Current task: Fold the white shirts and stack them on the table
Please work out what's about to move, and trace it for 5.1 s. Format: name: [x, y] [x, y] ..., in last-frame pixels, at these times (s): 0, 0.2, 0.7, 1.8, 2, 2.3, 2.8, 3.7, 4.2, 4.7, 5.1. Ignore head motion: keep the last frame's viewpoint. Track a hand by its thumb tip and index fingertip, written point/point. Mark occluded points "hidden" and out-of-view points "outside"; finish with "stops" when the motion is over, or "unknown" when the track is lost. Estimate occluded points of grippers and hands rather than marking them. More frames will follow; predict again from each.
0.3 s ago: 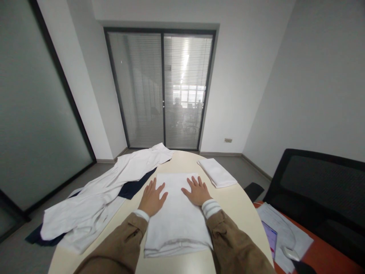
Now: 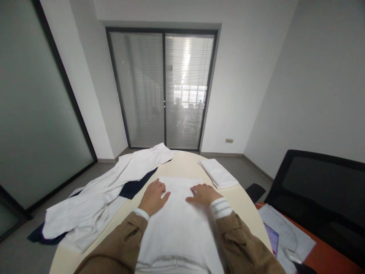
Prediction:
folded white shirt: [177, 218] [176, 218] [176, 218] [176, 216] [176, 215] [179, 206] [181, 203] [183, 198] [184, 201] [185, 204] [185, 204]
left hand: [169, 192]/[166, 194] [169, 193]/[168, 191] [164, 191]/[163, 183] [164, 191]/[164, 181] [164, 189]/[163, 181] [161, 182]/[157, 174] [161, 191]/[160, 174] [165, 189]/[165, 181] [163, 188]/[162, 187] [163, 187]/[164, 182] [163, 188]/[164, 184]
right hand: [186, 198]/[190, 189] [186, 187]/[188, 182] [187, 187]/[193, 178] [189, 187]/[194, 178] [190, 186]/[197, 175] [195, 182]/[196, 177] [197, 187]/[196, 176] [200, 191]/[197, 183] [202, 186]/[198, 182] unknown

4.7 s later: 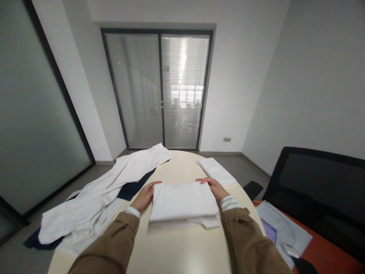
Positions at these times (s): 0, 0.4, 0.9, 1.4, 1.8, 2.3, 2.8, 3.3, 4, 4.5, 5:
folded white shirt: [183, 203] [183, 203] [184, 203] [184, 204] [178, 205] [176, 205] [176, 204] [176, 200] [176, 195] [175, 197] [188, 181]
left hand: [161, 187]/[162, 183] [161, 188]/[162, 184] [163, 187]/[165, 177] [176, 209]/[179, 193] [174, 203]/[174, 189] [167, 196]/[161, 186] [161, 190]/[157, 188] [166, 192]/[162, 179] [157, 183]/[158, 178] [153, 180]/[153, 179] [150, 181]/[152, 181]

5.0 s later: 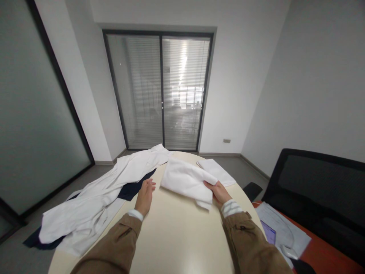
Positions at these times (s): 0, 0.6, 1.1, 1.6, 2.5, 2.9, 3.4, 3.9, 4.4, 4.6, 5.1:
folded white shirt: [189, 181] [214, 160] hidden hidden [221, 169] stops
loose white shirt: [105, 189] [105, 189] [105, 189] [105, 189] [105, 189] [106, 188] [114, 187] [138, 197] [149, 193] [155, 193] [166, 195]
left hand: [151, 181]/[153, 181] [164, 194]/[164, 188] [164, 194]/[164, 188] [164, 195]/[164, 188] [142, 187]/[138, 180] [129, 184]/[124, 177] [141, 181]/[145, 173] [175, 209]/[186, 204] [163, 203]/[166, 194] [168, 208]/[174, 204] [183, 217]/[182, 215]
right hand: [203, 182]/[201, 176] [221, 169]/[225, 164] unknown

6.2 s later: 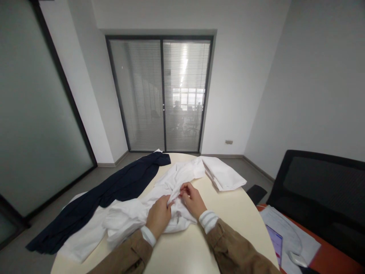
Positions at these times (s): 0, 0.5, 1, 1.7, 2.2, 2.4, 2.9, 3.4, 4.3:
loose white shirt: [161, 199] [159, 198] [165, 213] [163, 204] [166, 216] [166, 216] [166, 195] [167, 200] [173, 193]
left hand: [171, 202]/[174, 199] [157, 193]/[156, 190] [168, 197]/[173, 198] [152, 184]/[160, 185] [174, 199]/[171, 184] [174, 198]/[172, 185] [150, 181]/[150, 177] [147, 181]/[124, 172] [142, 187]/[146, 185]
right hand: [183, 193]/[181, 190] [188, 193]/[192, 180] unknown

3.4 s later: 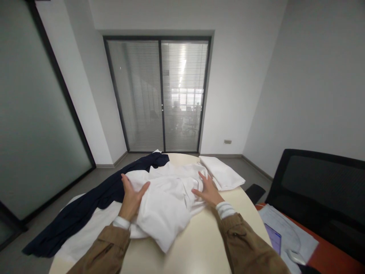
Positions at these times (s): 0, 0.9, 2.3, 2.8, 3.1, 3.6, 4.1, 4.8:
loose white shirt: [167, 200] [173, 193] [172, 195] [173, 196] [175, 193] [176, 197] stops
left hand: [147, 181]/[123, 173] [141, 187]/[145, 186] [144, 183]/[145, 184] [147, 190]/[154, 180] [162, 204]/[172, 199] [157, 199]/[168, 193] [162, 199]/[165, 198] [161, 201]/[169, 192]
right hand: [193, 190]/[199, 173] [206, 178]/[206, 171] [196, 184]/[193, 181] [190, 192]/[189, 181] [188, 188]/[187, 185] [195, 181]/[195, 183] [186, 196]/[183, 183] [190, 188]/[186, 188]

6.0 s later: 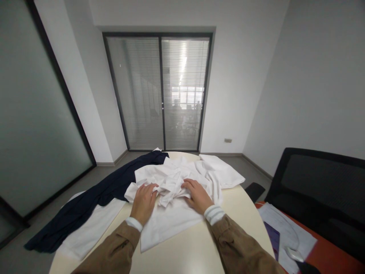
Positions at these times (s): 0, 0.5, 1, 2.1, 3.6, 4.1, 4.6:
loose white shirt: [173, 195] [175, 195] [176, 202] [174, 202] [172, 213] [173, 212] [174, 206]
left hand: [155, 191]/[159, 187] [142, 185]/[145, 179] [139, 187]/[143, 187] [180, 241]/[180, 241] unknown
right hand: [186, 198]/[182, 189] [201, 177]/[196, 178] [192, 197]/[194, 200] [203, 179]/[197, 192] [189, 200]/[189, 191] [188, 204]/[188, 191] [189, 205]/[188, 193]

